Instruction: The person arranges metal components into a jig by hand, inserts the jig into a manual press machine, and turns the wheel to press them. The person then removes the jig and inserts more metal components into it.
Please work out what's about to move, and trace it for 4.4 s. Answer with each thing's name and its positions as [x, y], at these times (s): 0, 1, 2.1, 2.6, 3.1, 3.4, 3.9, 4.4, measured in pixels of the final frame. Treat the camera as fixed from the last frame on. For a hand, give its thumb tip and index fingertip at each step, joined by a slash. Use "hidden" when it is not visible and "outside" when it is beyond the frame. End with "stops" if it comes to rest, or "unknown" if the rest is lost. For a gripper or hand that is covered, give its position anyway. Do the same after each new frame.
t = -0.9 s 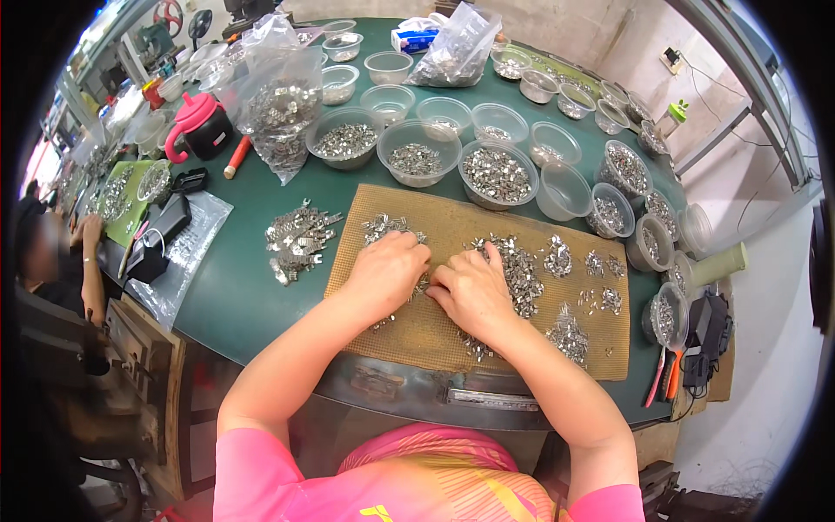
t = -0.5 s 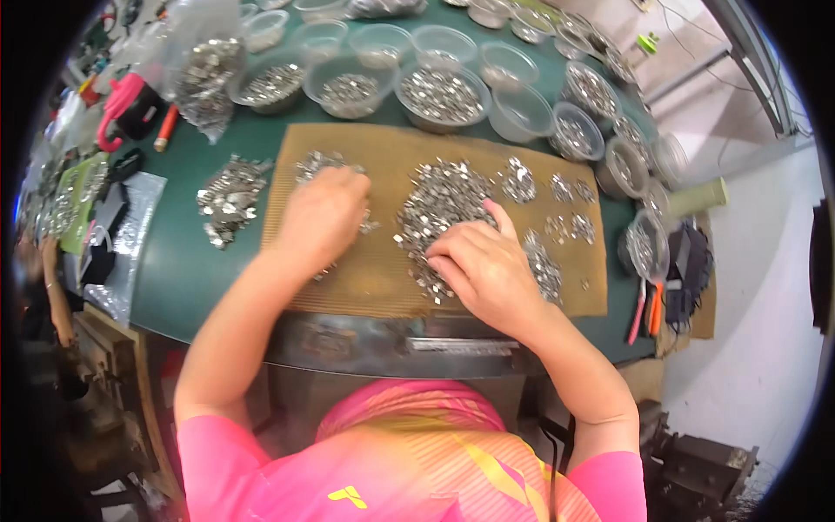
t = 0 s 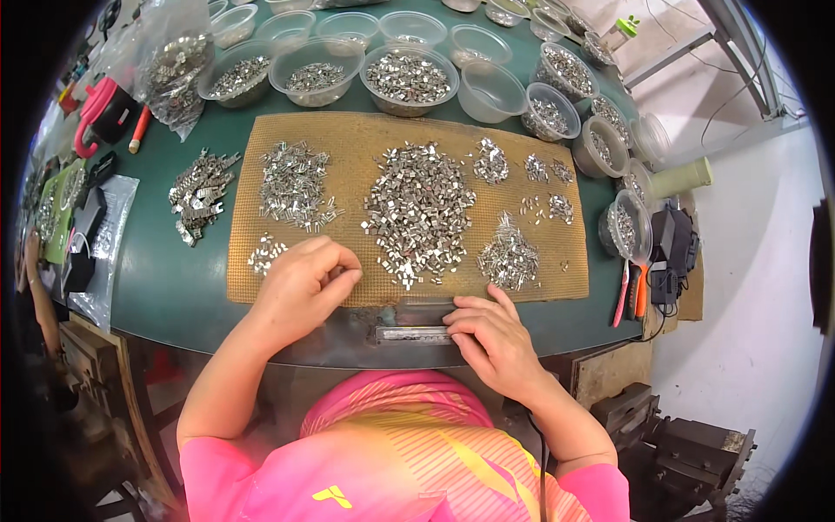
long rectangular metal jig: [425, 334] [441, 331] [449, 338] [443, 338] [509, 355] [602, 424] [617, 446] [610, 436]
left hand: [351, 275]/[346, 269] [427, 329]/[442, 306] [412, 352]/[440, 336] [396, 354]/[411, 324] [463, 351]/[476, 326] [598, 401]/[616, 387] [623, 422]/[641, 415] [582, 456]/[597, 443]
right hand: [455, 338]/[454, 331] [455, 331]/[450, 314] [489, 348]/[485, 319] [477, 362]/[488, 313] [527, 396]/[555, 358] [576, 455]/[606, 442] [572, 470]/[620, 464] [560, 462]/[605, 459]

